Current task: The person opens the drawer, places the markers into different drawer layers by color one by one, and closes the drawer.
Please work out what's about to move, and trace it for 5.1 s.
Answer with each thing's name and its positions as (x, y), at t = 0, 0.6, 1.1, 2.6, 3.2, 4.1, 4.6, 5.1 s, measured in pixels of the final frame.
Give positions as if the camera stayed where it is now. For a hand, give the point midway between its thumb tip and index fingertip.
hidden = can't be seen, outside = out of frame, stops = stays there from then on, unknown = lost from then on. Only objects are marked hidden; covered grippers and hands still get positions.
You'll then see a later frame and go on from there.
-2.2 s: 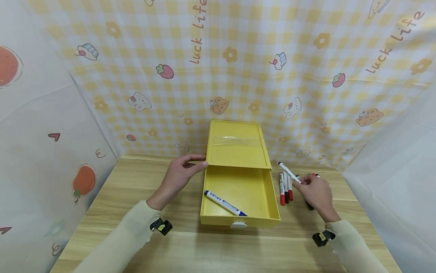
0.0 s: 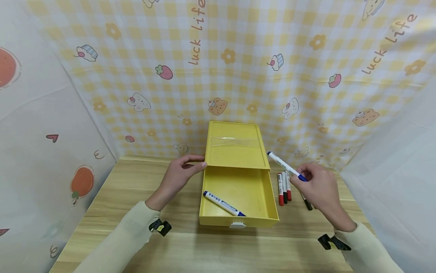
white marker with blue cap: (287, 167) (280, 168) (269, 174) (236, 178) (230, 180) (225, 186) (225, 190) (225, 192)
right hand: (295, 177) (288, 178) (276, 185) (245, 183) (240, 184) (234, 192) (231, 196) (232, 198)

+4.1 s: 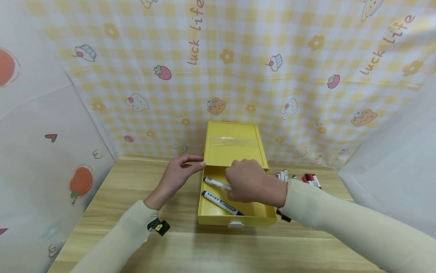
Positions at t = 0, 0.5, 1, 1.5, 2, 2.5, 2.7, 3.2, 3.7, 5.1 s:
white marker with blue cap: (223, 187) (223, 190) (223, 192) (225, 197) stops
yellow drawer with white handle: (237, 198) (237, 198) (237, 198) (237, 198) (237, 198) (237, 198) (237, 198) (237, 198) (237, 197) (236, 186)
right hand: (232, 192) (230, 196) (230, 198) (237, 195) (241, 195) (244, 216) (244, 223) (243, 232) (239, 229) (239, 203)

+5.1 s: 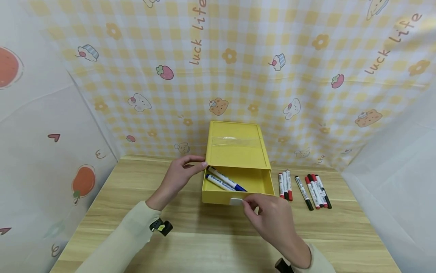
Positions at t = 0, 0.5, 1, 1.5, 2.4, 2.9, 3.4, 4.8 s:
yellow drawer with white handle: (238, 187) (238, 181) (237, 178) stops
yellow drawer with black loop pull: hidden (234, 190) (234, 190) (234, 190) (234, 190) (234, 188) (234, 189) (235, 203)
left hand: (203, 163) (203, 163) (203, 162) (204, 163) (204, 168) (204, 173) stops
right hand: (242, 204) (241, 193) (241, 184) (241, 179) (241, 190) (235, 196) (234, 198) (235, 233)

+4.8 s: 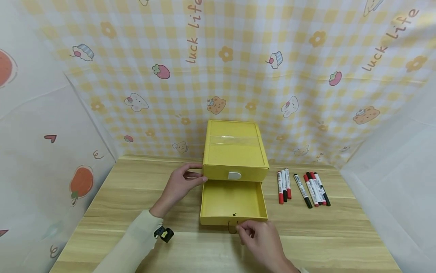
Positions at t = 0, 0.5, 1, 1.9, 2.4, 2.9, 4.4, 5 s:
right hand: (234, 232) (234, 244) (238, 244) (277, 178) (277, 184) (279, 192) (281, 189) (287, 191)

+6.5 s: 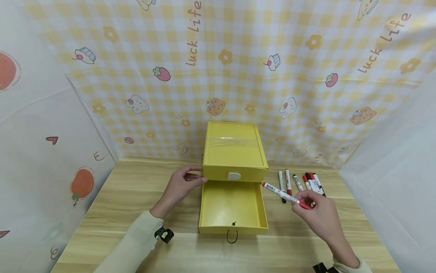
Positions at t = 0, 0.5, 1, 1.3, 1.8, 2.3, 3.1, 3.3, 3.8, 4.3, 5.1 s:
white marker with red cap: (286, 196) (270, 194) (249, 189) (238, 190) (227, 199) (224, 202) (223, 212) stops
right hand: (294, 204) (278, 202) (259, 195) (248, 195) (236, 203) (234, 207) (228, 216) (228, 216) (231, 217) (250, 208) (284, 178)

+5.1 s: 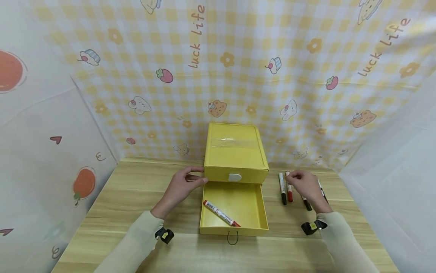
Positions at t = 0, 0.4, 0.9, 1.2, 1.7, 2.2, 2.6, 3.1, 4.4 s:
white marker with red cap: (289, 187) (289, 187) (289, 186) (289, 186) (291, 183) (290, 181) (286, 178) (290, 171) (247, 182)
right hand: (285, 179) (290, 187) (288, 195) (290, 195) (292, 193) (289, 190) (287, 187) (293, 181) (256, 193)

